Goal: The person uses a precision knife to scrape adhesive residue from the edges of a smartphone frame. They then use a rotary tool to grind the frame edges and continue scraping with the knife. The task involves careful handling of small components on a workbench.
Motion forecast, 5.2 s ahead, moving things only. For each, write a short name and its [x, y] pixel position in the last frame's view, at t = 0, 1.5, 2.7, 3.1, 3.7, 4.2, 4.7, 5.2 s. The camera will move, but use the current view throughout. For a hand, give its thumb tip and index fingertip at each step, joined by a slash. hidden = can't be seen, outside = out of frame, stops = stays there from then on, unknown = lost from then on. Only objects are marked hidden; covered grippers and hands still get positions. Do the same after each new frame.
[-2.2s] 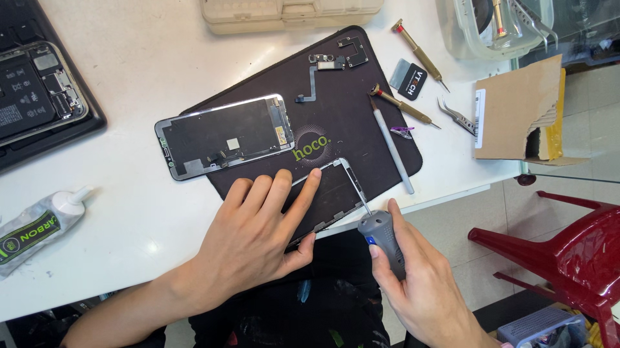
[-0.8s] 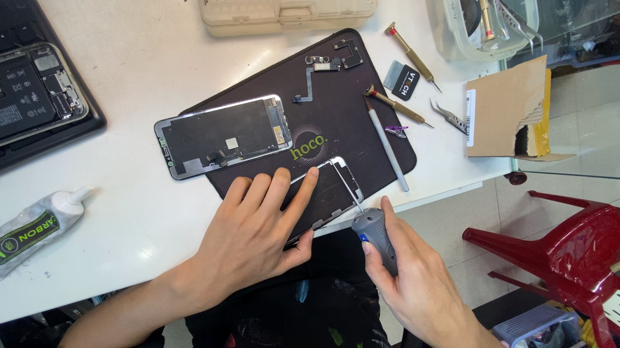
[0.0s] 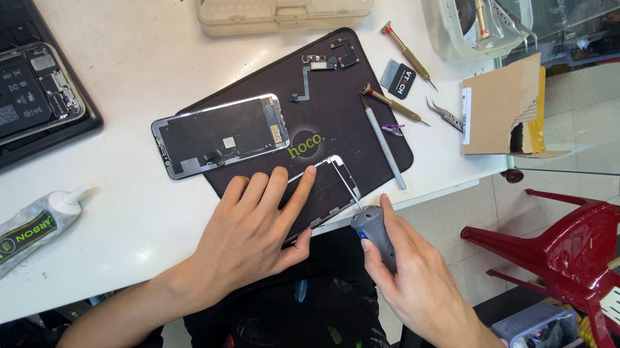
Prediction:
gray rotary tool: [374, 233] [366, 238] [369, 237] [369, 236] [369, 238] [364, 240] [355, 245] [353, 247]
left hand: [309, 233]/[306, 169] [308, 233]/[296, 172] [308, 234]/[288, 177] [308, 233]/[288, 175] [309, 234]/[288, 176] [308, 235]/[283, 184] stops
right hand: [365, 245]/[382, 195] [356, 248]/[374, 195] [355, 248]/[376, 197] [358, 247]/[379, 197] [355, 248]/[377, 197] [352, 252]/[372, 200] [345, 259]/[362, 205] [343, 261]/[360, 208]

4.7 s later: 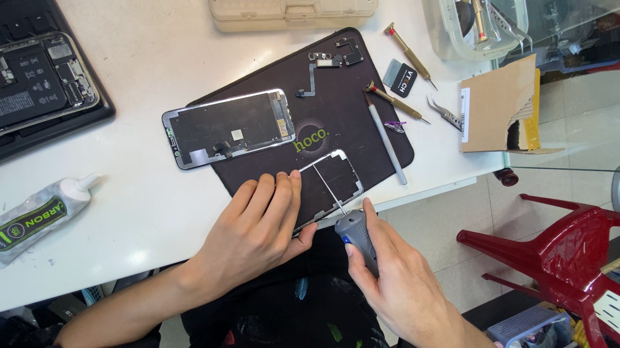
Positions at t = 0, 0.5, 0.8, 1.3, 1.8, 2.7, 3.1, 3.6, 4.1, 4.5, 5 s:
gray rotary tool: [357, 237] [356, 238] [354, 240] [354, 240] [352, 241] [350, 242] [348, 244] [347, 244] [347, 244] [345, 244] [342, 245]
right hand: [348, 250]/[364, 198] [347, 251]/[363, 201] [344, 252]/[361, 202] [345, 253]/[362, 201] [343, 255]/[359, 204] [341, 256]/[357, 204] [339, 259]/[355, 205] stops

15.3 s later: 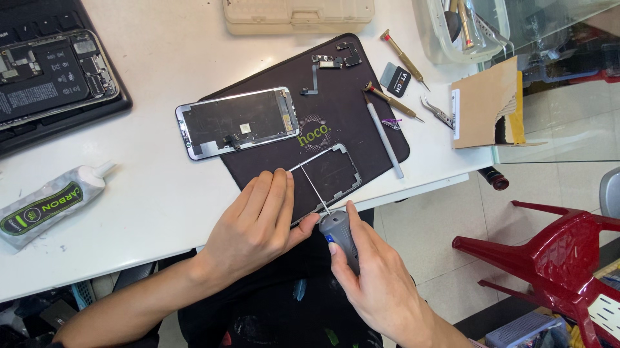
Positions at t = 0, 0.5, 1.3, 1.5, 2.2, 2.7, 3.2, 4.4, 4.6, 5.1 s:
gray rotary tool: [341, 238] [341, 237] [377, 234] [432, 212] [451, 131] stops
smartphone bezel frame: [301, 190] [301, 191] [306, 192] [312, 189] [314, 188] [310, 188] [310, 186] [311, 189] [315, 193] [298, 270]
silver precision knife: [384, 135] [384, 135] [384, 135] [384, 135] [384, 135] [384, 135] [384, 135] [393, 136] [407, 157] [424, 179]
left hand: [314, 216]/[283, 178] [314, 216]/[281, 178] [315, 219]/[290, 175] [312, 230]/[294, 173] [311, 172]/[306, 160] [296, 181]/[305, 156] [301, 181]/[303, 159] [310, 222]/[298, 179] [312, 225]/[299, 183] [262, 285]/[272, 259]
right hand: [332, 249]/[348, 200] [332, 248]/[348, 200] [369, 242]/[386, 196] [416, 218]/[443, 173] [439, 144]/[465, 109] [379, 181]/[386, 143] [333, 215]/[330, 153] [389, 141]/[392, 126] [412, 166]/[412, 144] [421, 183]/[405, 172]

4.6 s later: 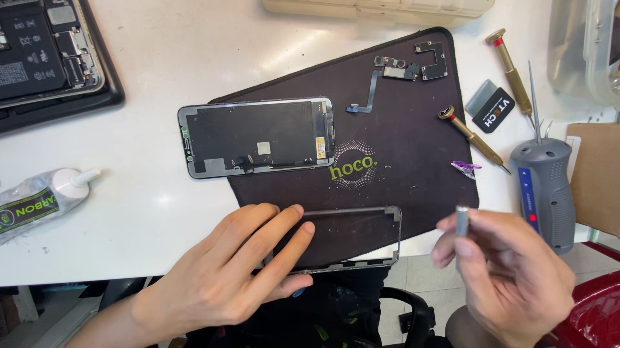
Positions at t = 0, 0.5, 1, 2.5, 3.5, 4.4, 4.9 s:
smartphone bezel frame: [322, 242] [282, 324] [236, 342] [319, 251] [321, 251] stops
silver precision knife: [462, 224] [477, 276] [332, 336] [436, 267] [420, 252] [428, 241] [430, 247]
left hand: [309, 282]/[304, 227] [238, 332]/[254, 308] [157, 344]/[168, 336] [309, 287]/[309, 223] [307, 290]/[313, 220] [313, 294]/[314, 221] [314, 294]/[317, 222]
right hand: [465, 235]/[475, 207] [471, 278]/[452, 246] [305, 327]/[311, 286] [403, 253]/[401, 236] [387, 247]/[383, 227] [393, 241]/[389, 221] [390, 245]/[385, 230]

